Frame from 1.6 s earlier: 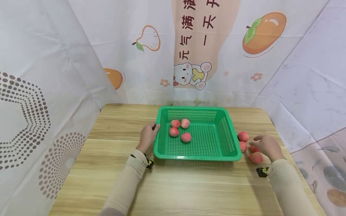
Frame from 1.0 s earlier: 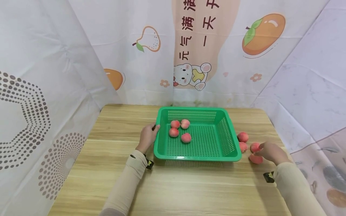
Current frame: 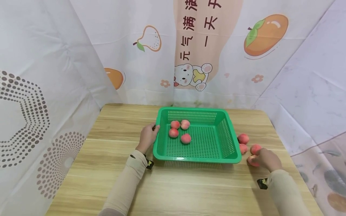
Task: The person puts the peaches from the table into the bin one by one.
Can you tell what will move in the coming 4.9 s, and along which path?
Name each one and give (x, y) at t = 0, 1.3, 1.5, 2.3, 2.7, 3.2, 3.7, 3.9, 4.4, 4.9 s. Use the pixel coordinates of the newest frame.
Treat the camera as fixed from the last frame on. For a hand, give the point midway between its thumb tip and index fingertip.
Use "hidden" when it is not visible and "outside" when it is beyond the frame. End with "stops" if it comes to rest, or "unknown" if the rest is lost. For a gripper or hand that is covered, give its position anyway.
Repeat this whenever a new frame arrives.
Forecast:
red and yellow peach: (253, 161) (252, 160) (252, 160) (252, 143) (250, 133) (244, 123) (236, 118) (233, 117) (227, 114) (217, 115)
right hand: (255, 158) (256, 160) (256, 161) (256, 142) (254, 131) (247, 121) (239, 117) (236, 115) (230, 113) (221, 115)

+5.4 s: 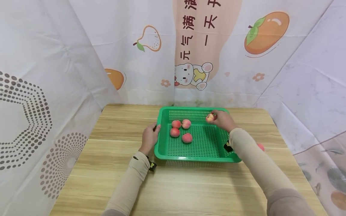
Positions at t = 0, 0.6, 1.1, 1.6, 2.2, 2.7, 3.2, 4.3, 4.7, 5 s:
red and yellow peach: (210, 118) (204, 121) (200, 123) stops
right hand: (213, 118) (207, 122) (203, 124) (202, 125) (203, 125) (206, 122) (207, 118) (220, 109) (228, 108) (235, 108)

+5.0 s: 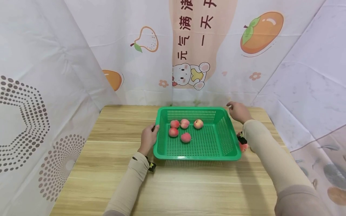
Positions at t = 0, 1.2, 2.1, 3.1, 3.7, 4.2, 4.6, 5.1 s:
right hand: (232, 107) (245, 126) (246, 136) stops

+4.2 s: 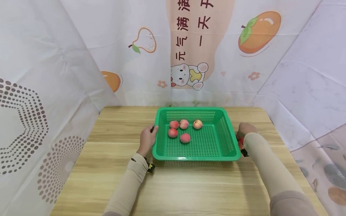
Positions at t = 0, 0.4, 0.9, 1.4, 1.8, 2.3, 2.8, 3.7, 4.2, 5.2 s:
red peach: (240, 137) (241, 137) (241, 137) (241, 138) (241, 139) (240, 138) (239, 137) (239, 130) (238, 123) (228, 111)
right hand: (245, 138) (244, 137) (245, 138) (244, 139) (244, 139) (244, 139) (244, 139) (242, 130) (242, 121) (231, 112)

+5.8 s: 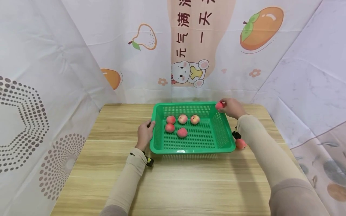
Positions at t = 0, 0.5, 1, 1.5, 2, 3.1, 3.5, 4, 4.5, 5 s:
red peach: (220, 106) (214, 108) (208, 112) (206, 115) (205, 118) (204, 121) stops
right hand: (223, 107) (217, 109) (211, 113) (208, 116) (207, 119) (207, 122) (207, 121) (207, 122) (209, 122) (207, 115)

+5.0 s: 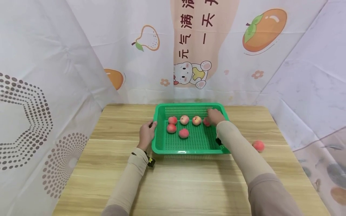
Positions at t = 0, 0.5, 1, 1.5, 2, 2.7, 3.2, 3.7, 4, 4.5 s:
right hand: (209, 115) (207, 114) (210, 112) (214, 111) (220, 111) (230, 111) (236, 114) (239, 122) (240, 126) (241, 133)

